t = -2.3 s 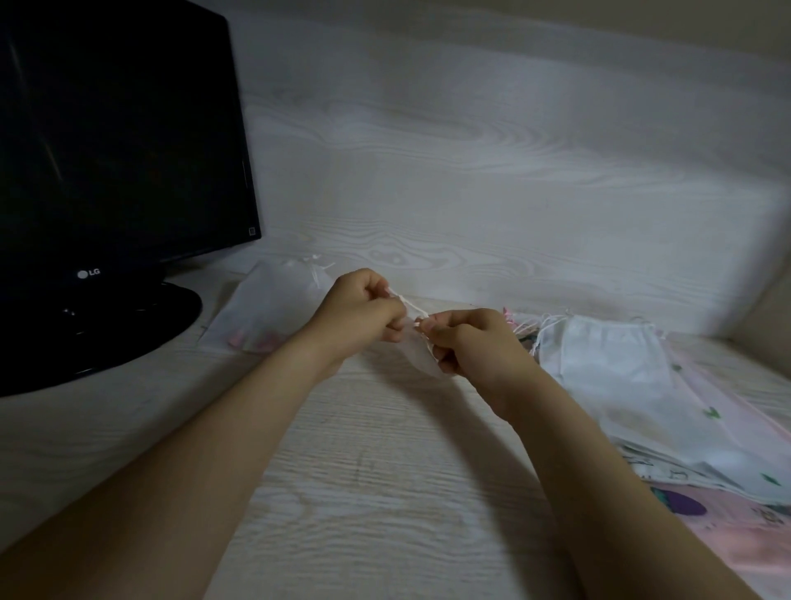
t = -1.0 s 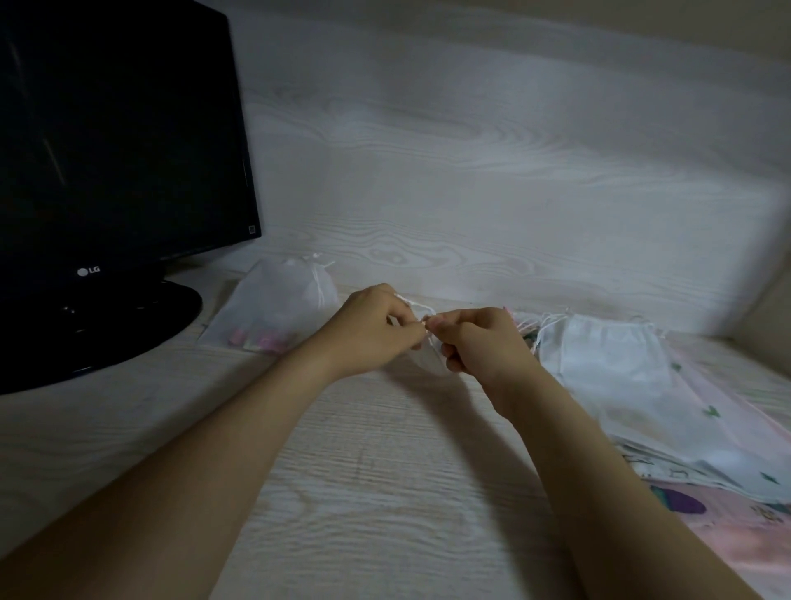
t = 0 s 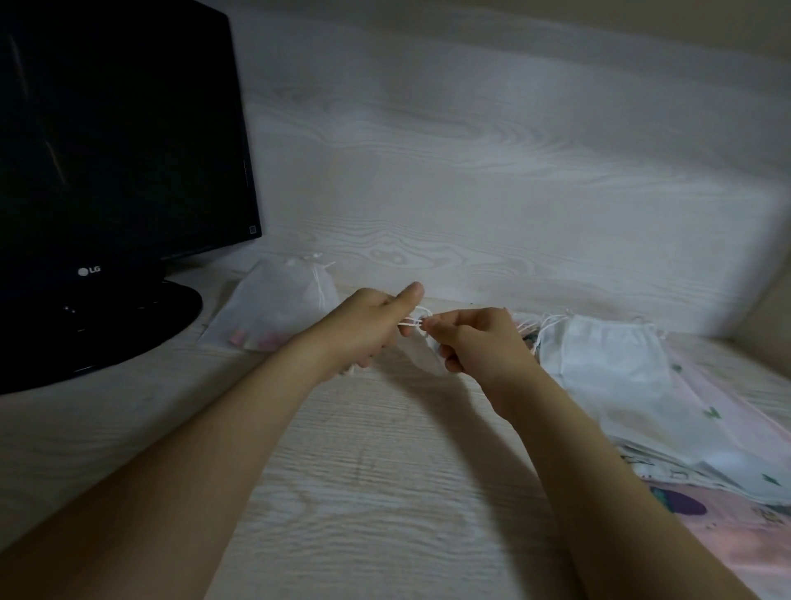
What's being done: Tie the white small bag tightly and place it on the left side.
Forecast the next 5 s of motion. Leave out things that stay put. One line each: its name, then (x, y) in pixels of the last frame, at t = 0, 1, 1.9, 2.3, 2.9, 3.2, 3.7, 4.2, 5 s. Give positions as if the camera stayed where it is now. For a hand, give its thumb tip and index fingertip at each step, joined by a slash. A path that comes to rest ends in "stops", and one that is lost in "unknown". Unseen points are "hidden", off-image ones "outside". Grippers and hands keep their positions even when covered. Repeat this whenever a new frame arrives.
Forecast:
small white drawstring bag with dark item: (420, 344) (419, 343) (419, 324) (416, 298) (321, 313) (322, 312) (241, 323) (263, 318) (263, 318)
small white drawstring bag: (615, 369) (615, 369) (615, 369) (615, 369) (615, 369) (615, 369) (615, 369) (615, 369) (555, 306)
left hand: (421, 282)/(407, 332) (355, 305)/(340, 328) (394, 318)/(404, 264) (396, 288)/(392, 298) (305, 250)/(285, 219) (290, 288)/(287, 251) (329, 315)/(304, 283) (449, 374)/(442, 361) (453, 366)/(447, 364)
right hand: (427, 319)/(422, 334) (449, 351)/(436, 360) (459, 310)/(444, 301) (468, 274)/(475, 233) (365, 343)/(350, 283) (357, 358)/(348, 301) (375, 364)/(361, 332) (510, 350)/(516, 322) (547, 342)/(548, 321)

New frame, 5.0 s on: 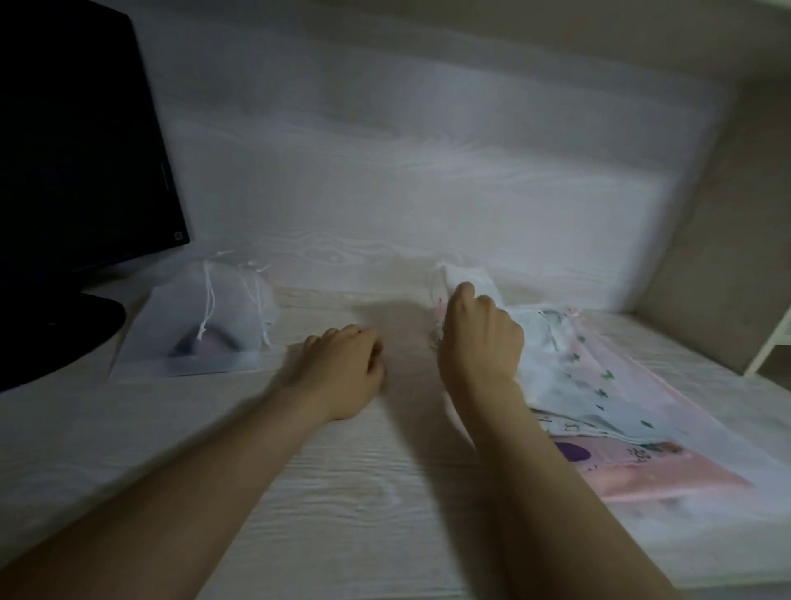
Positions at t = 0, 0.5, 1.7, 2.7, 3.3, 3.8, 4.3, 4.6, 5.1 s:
small white drawstring bag: (467, 291) (342, 314) (351, 326) (342, 314) (340, 308) (339, 320) (345, 330) stops
left hand: (383, 354)/(378, 354) (306, 323)/(327, 272) (339, 322)/(326, 331) (281, 292)/(281, 318) (259, 290)/(275, 282) (261, 289)/(272, 275) (282, 319)/(290, 336) (291, 300)/(281, 336) (292, 292)/(288, 320)
right hand: (464, 324)/(464, 305) (385, 332)/(370, 322) (376, 315)/(396, 296) (407, 333)/(413, 348) (428, 292)/(419, 298) (412, 308)/(397, 303) (387, 324)/(398, 343) (388, 323)/(407, 354) (413, 310)/(422, 349)

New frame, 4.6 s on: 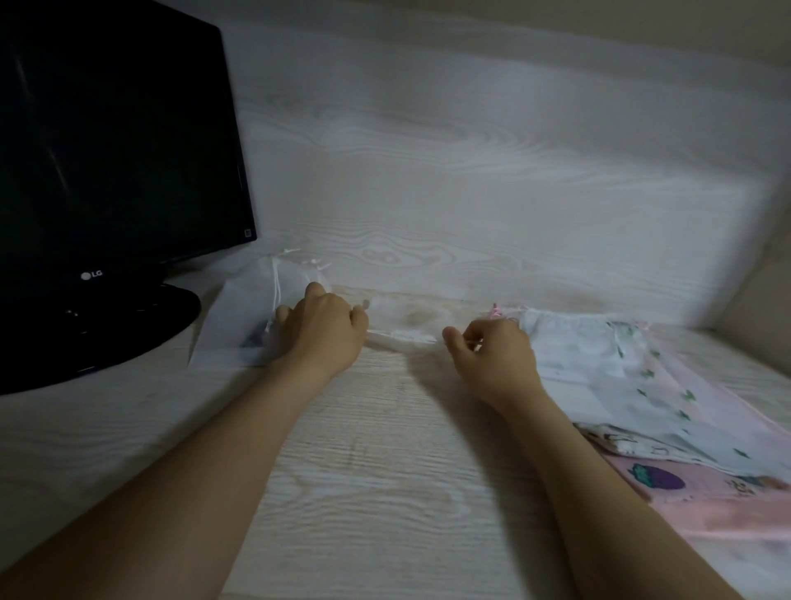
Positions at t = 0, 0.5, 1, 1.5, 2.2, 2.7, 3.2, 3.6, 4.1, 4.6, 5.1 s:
small white drawstring bag: (405, 332) (409, 332) (412, 332) (409, 332) (409, 351) (413, 349) (427, 356) (426, 350) (425, 359) (422, 373) (413, 369)
left hand: (354, 299)/(342, 334) (357, 291)/(351, 319) (360, 305)/(363, 312) (364, 293)/(362, 309) (389, 323)/(404, 334) (405, 329)/(425, 299) (420, 344)/(419, 287) (413, 331)/(422, 337) (427, 336)/(417, 357) (430, 341)/(429, 371) (427, 332)/(417, 355)
right hand: (450, 327)/(467, 360) (477, 315)/(485, 356) (454, 344)/(462, 354) (460, 333)/(450, 341) (436, 339)/(417, 344) (435, 332)/(415, 350) (439, 324)/(431, 335) (452, 326)/(445, 332) (466, 322)/(451, 311) (437, 320)/(451, 284) (411, 337)/(413, 334)

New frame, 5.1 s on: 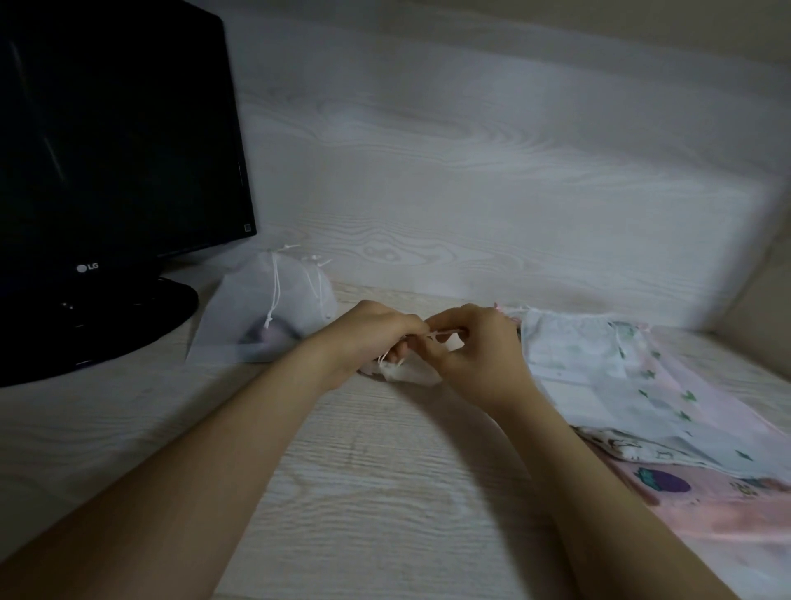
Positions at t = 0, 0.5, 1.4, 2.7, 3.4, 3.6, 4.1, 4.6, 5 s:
small white drawstring bag: (414, 367) (408, 366) (429, 345) (416, 336) (407, 326) (407, 324) (415, 329) (415, 337) (423, 349)
left hand: (429, 331)/(418, 353) (407, 340)/(405, 339) (436, 327)/(432, 332) (416, 352)/(390, 351) (408, 359)/(402, 361) (403, 356)/(396, 358) (397, 327)/(392, 331) (408, 293)/(397, 312) (416, 285)/(409, 306)
right hand: (412, 335)/(414, 332) (421, 344)/(413, 347) (443, 318)/(431, 337) (452, 334)/(440, 341) (426, 354)/(423, 360) (433, 345)/(429, 349) (449, 333)/(442, 341) (430, 318)/(440, 347) (434, 327)/(436, 349)

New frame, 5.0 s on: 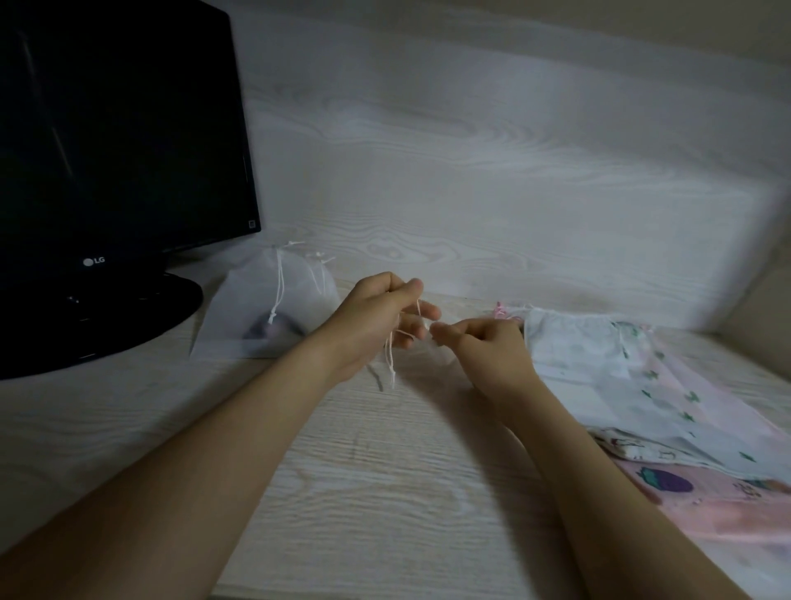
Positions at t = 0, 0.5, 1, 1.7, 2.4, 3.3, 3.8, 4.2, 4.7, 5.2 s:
small white drawstring bag: (426, 346) (428, 346) (427, 343) (431, 343) (444, 347) (425, 343) (423, 346) (415, 347) (428, 338) (431, 346)
left hand: (420, 283)/(413, 304) (420, 303)/(427, 322) (422, 306)/(428, 321) (423, 320)/(426, 331) (434, 352)/(437, 364) (427, 321)/(430, 333) (422, 328)/(441, 334) (426, 331)/(413, 305) (429, 328)/(434, 316) (428, 320)/(435, 312)
right hand: (438, 324)/(439, 347) (436, 314)/(426, 317) (430, 318)/(433, 330) (450, 324)/(439, 331) (466, 302)/(460, 296) (416, 335)/(428, 321) (441, 332)/(427, 331) (435, 339)/(416, 337) (436, 328)/(428, 326) (443, 326)/(437, 329)

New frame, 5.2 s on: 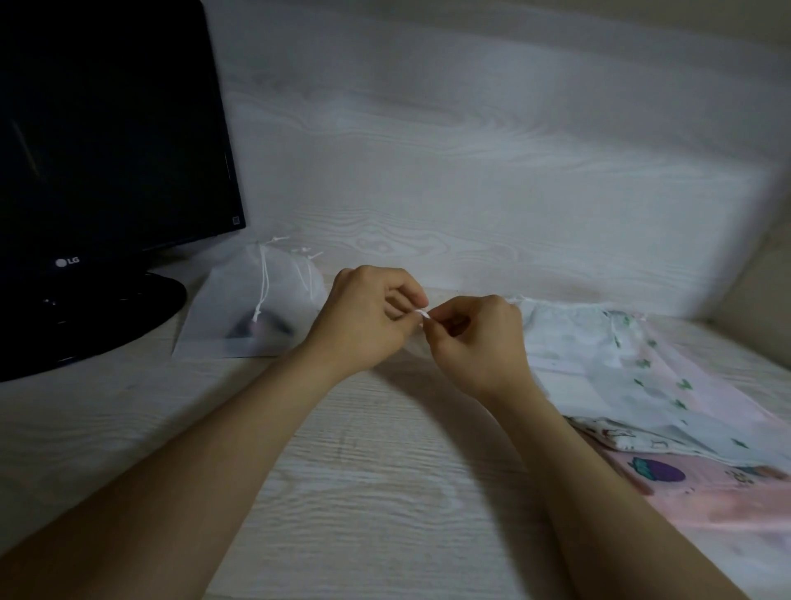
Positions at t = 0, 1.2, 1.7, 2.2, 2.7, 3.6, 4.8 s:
small white drawstring bag: (419, 340) (418, 338) (415, 335) (408, 332) (404, 333) (420, 331) (336, 295)
left hand: (416, 314)/(422, 305) (398, 286)/(387, 311) (387, 318)/(393, 338) (372, 296)/(376, 314) (359, 274)/(344, 295) (379, 312)/(386, 290) (312, 237)/(310, 264)
right hand: (431, 320)/(425, 322) (430, 321)/(425, 326) (429, 323)/(425, 326) (416, 336)/(414, 333) (425, 343)/(421, 320) (446, 306)/(439, 309) (400, 313)/(400, 300)

